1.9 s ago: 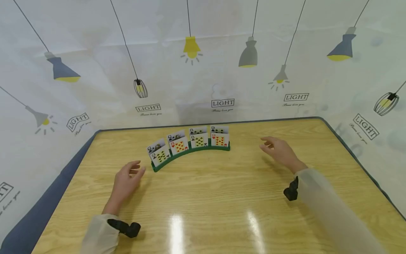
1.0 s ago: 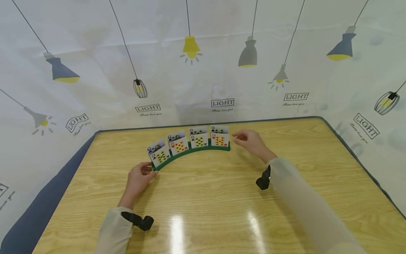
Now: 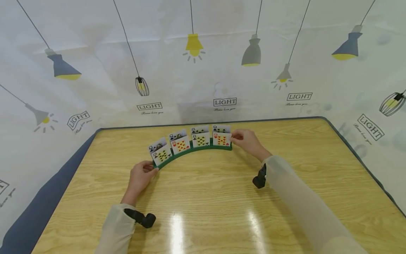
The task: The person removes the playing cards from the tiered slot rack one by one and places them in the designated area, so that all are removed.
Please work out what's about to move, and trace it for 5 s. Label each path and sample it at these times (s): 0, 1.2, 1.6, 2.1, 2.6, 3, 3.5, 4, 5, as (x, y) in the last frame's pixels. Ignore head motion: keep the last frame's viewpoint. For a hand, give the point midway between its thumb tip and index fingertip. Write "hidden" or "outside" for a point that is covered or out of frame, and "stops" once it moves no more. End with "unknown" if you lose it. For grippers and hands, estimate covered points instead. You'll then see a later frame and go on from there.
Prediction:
nine of hearts playing card: (222, 140) (225, 138) (234, 136) (245, 133) (251, 134) (251, 139) (252, 143) stops
right hand: (228, 138) (233, 134) (242, 131) (252, 129) (257, 127) (256, 132) (256, 136) (258, 138) (255, 132)

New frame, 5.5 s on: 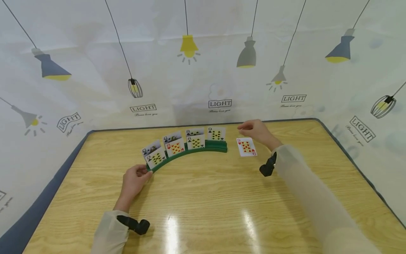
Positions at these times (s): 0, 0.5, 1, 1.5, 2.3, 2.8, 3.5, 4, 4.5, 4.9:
nine of spades playing card: (216, 135) (216, 135) (217, 134) (217, 134) (218, 133) (223, 130) (247, 127) (261, 130) (265, 135) (267, 138)
right hand: (237, 130) (227, 131) (225, 131) (225, 131) (225, 129) (231, 125) (253, 121) (266, 123) (269, 126) (271, 129)

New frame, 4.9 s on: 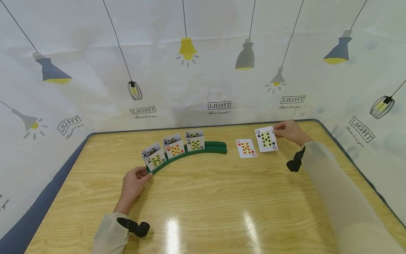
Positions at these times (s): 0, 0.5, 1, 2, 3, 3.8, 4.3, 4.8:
right hand: (270, 131) (268, 136) (269, 138) (270, 139) (254, 129) (230, 132) (218, 137) (209, 139)

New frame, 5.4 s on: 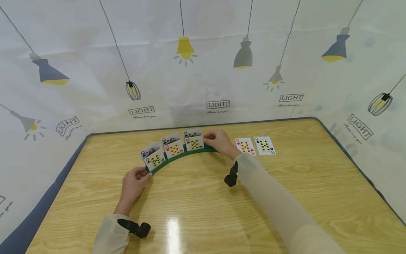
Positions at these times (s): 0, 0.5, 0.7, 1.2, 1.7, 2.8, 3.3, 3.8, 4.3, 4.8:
black ten playing card: (194, 144) (194, 143) (195, 143) (196, 143) (199, 142) (227, 134) (246, 132) (266, 131) (282, 131) (288, 136)
right hand: (204, 138) (203, 139) (203, 139) (205, 139) (207, 137) (235, 130) (252, 129) (272, 127) (286, 126) (291, 129)

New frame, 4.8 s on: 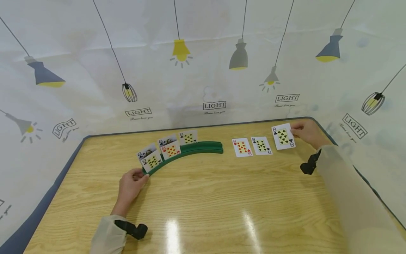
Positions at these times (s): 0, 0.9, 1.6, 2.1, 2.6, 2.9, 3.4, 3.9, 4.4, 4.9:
black ten playing card: (284, 136) (282, 143) stops
right hand: (287, 129) (286, 137) (284, 139) (284, 137) (275, 128) (265, 126) (244, 130) (227, 135) (213, 137) (204, 134)

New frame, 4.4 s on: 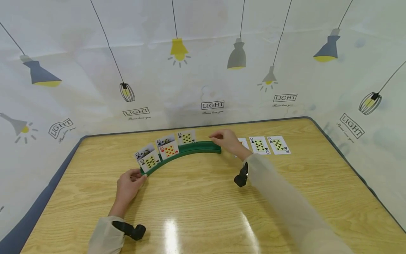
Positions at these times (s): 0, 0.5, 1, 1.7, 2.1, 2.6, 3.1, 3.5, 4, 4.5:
black ten playing card: (187, 138) (187, 138) (187, 138) (186, 138) (187, 138) (187, 138) (192, 136) (200, 134) (214, 132) (232, 130)
right hand: (211, 137) (202, 133) (196, 132) (194, 134) (194, 134) (195, 133) (199, 130) (207, 129) (221, 128) (238, 127)

